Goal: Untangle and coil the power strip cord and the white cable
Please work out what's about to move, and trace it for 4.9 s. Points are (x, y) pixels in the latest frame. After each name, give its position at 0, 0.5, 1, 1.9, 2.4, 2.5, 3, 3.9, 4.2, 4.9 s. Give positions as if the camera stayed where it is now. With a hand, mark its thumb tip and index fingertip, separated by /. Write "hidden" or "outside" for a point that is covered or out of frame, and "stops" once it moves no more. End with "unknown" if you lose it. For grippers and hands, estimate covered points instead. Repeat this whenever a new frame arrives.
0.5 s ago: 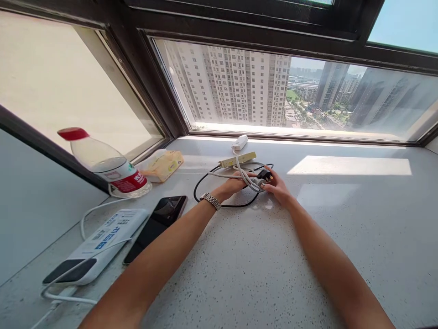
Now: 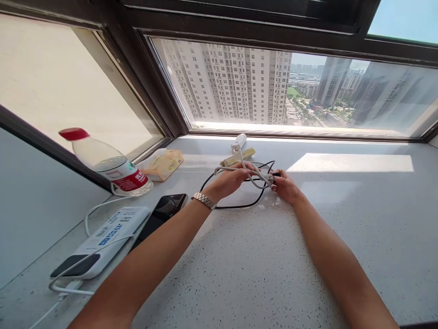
yellow power strip with black cord: (238, 157) (242, 156) (244, 161) (245, 165) (249, 166) (250, 166) (248, 163) (249, 162) (246, 160) (294, 170)
white cable with plug and socket block: (246, 172) (238, 178) (247, 176) (247, 179) (247, 175) (248, 178) (241, 175) (238, 167) (236, 166) (205, 153)
left hand: (249, 170)/(250, 171) (234, 168)/(225, 173) (237, 165)/(236, 163) (239, 167)/(244, 163) (238, 165)/(244, 160) (241, 166)/(247, 161) (226, 166)/(233, 160) (233, 158)/(226, 163) (228, 160)/(222, 160) (197, 155)/(172, 156)
right hand: (273, 180)/(276, 173) (347, 162)/(347, 161) (395, 176)/(397, 175) (282, 186)/(270, 186) (278, 188)/(280, 184) (276, 186)/(280, 185) (292, 177)/(297, 176) (246, 179)/(253, 183) (249, 172)/(251, 176) (312, 180)/(317, 187)

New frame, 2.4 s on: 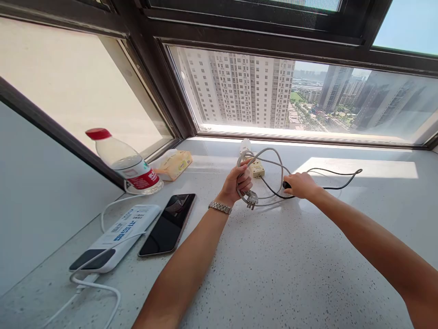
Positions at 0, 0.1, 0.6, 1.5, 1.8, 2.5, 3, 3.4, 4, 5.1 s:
yellow power strip with black cord: (256, 168) (256, 169) (255, 166) (256, 165) (253, 162) (300, 174) (307, 177) (313, 179) (298, 189) (332, 216)
white cable with plug and socket block: (260, 176) (262, 179) (253, 176) (247, 169) (244, 168) (214, 155) stops
left hand: (248, 167)/(253, 162) (250, 168)/(256, 163) (236, 167)/(243, 162) (241, 160)/(234, 165) (235, 162)/(229, 162) (206, 157)/(183, 157) (295, 185)/(286, 170) (323, 166)/(315, 183) (1, 148)/(102, 180) (145, 133)/(162, 154)
right hand: (284, 191)/(285, 187) (282, 188)/(285, 188) (297, 180)/(302, 179) (253, 181)/(260, 185) (255, 174)/(258, 178) (319, 183)/(323, 191) (320, 184)/(331, 193) (310, 148)/(290, 162) (317, 211)/(326, 218) (295, 205)/(308, 205)

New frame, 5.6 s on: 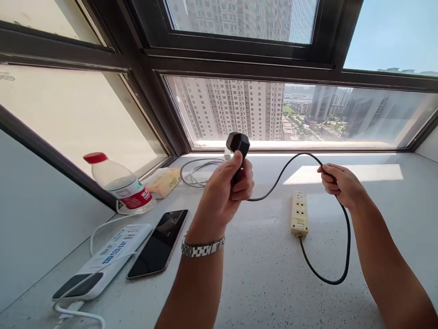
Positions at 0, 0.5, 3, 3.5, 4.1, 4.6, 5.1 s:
yellow power strip with black cord: (299, 214) (289, 209) (306, 203) (294, 214) (302, 188) (327, 169) (278, 189)
left hand: (241, 147)/(243, 177) (305, 181)/(296, 201) unknown
right hand: (321, 166)/(320, 173) (308, 167)/(304, 174) (293, 214)/(290, 202) (295, 235)/(286, 211) (305, 194)/(312, 172) (320, 168)/(348, 144) (280, 199)/(274, 188)

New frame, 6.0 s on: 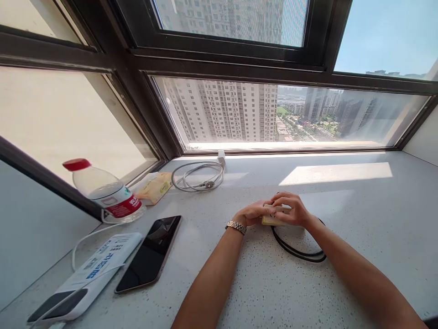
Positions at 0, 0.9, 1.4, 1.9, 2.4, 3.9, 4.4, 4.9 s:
yellow power strip with black cord: (275, 218) (285, 218) (284, 221) (320, 205) (392, 210) (397, 210) stops
left hand: (276, 214)/(282, 208) (275, 216)/(283, 206) (280, 216)/(287, 211) (278, 200)/(277, 200) (274, 197)/(274, 199) (301, 229)/(299, 233) (221, 189)/(217, 179) (188, 178)/(182, 177)
right hand: (273, 214)/(270, 211) (289, 222)/(283, 203) (274, 199)/(281, 197) (313, 193)/(316, 194) (394, 197)/(408, 202) (303, 175)/(298, 183) (284, 182)/(287, 192) (284, 183)/(286, 192)

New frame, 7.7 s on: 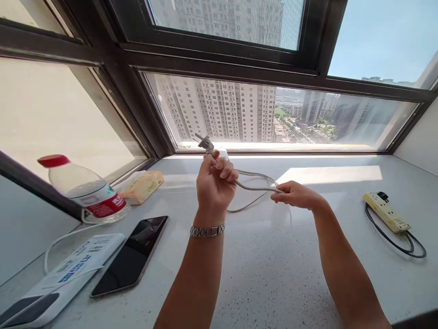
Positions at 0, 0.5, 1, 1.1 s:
white cable with plug and socket block: (252, 187) (248, 191) (253, 173) (254, 173)
right hand: (269, 199)/(282, 204) (283, 188)/(294, 191) (307, 169)/(305, 183) (307, 163)/(301, 178)

